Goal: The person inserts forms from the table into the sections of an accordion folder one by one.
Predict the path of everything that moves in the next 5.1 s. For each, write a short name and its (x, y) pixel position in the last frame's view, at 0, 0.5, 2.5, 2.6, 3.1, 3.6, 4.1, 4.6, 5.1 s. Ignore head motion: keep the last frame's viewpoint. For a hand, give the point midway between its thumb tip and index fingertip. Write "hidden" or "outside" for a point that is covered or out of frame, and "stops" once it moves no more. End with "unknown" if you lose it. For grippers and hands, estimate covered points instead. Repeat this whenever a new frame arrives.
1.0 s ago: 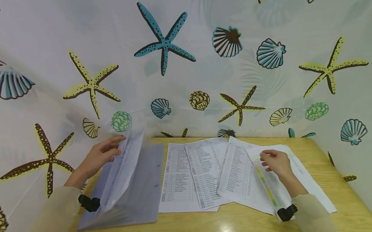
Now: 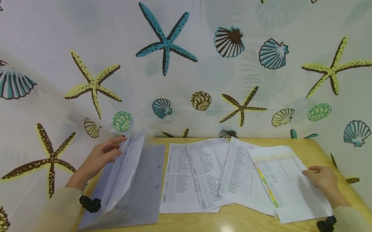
white form with a colored stripe: (289, 181) (290, 181) (280, 170) (277, 169) (263, 166) (246, 165) (225, 166) (206, 165) (191, 165)
right hand: (286, 164) (292, 170) (281, 167) (280, 166) (268, 162) (252, 160) (232, 159) (215, 156) (202, 154)

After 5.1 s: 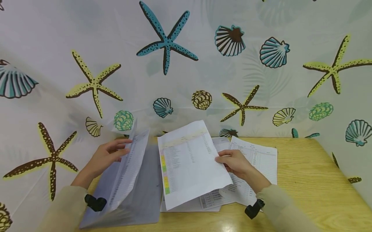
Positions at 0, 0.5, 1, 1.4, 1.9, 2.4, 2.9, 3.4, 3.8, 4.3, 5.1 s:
white form with a colored stripe: (192, 164) (181, 163) (174, 162) (171, 159) (165, 162) (163, 168) (157, 167) (154, 170) (153, 169) (150, 170) (146, 171)
right hand: (203, 153) (193, 152) (187, 151) (184, 148) (178, 153) (176, 159) (172, 159) (170, 158) (168, 160) (162, 162) (155, 163)

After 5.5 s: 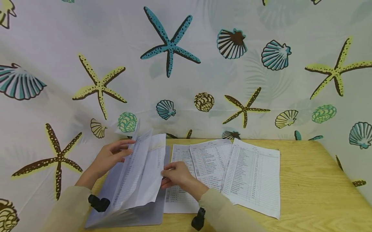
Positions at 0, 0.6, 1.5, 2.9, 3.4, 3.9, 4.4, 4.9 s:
right hand: (154, 166) (151, 167) (146, 167) (150, 165) (168, 160) (191, 154) (214, 152) (235, 153)

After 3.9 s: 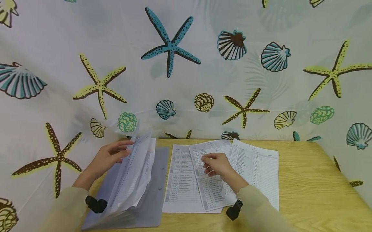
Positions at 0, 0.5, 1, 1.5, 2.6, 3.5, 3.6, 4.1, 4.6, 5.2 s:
white printed form: (252, 177) (252, 177) (252, 177) (252, 177) (252, 177) (252, 177) (252, 177) (256, 177) (251, 174) (236, 169)
right hand: (191, 154) (213, 152) (235, 154) (252, 158) (261, 165) (260, 167) (260, 167) (261, 162) (257, 162) (242, 156)

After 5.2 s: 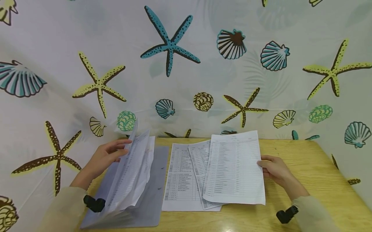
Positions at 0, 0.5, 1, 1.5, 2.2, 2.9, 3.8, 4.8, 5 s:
white printed form: (234, 168) (218, 167) (203, 170) (190, 170) (178, 170) (169, 172) (161, 175) stops
right hand: (241, 155) (225, 153) (211, 152) (200, 152) (190, 152) (182, 153) (173, 155) stops

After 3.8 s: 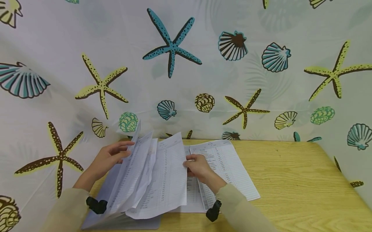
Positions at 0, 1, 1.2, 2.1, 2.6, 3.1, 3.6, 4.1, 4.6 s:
white printed form: (162, 177) (161, 176) (160, 176) (158, 177) (159, 177) (158, 177) (157, 177) (155, 177) (153, 177)
right hand: (175, 156) (173, 156) (172, 156) (171, 159) (172, 163) (169, 164) (167, 164) (164, 164) (159, 166)

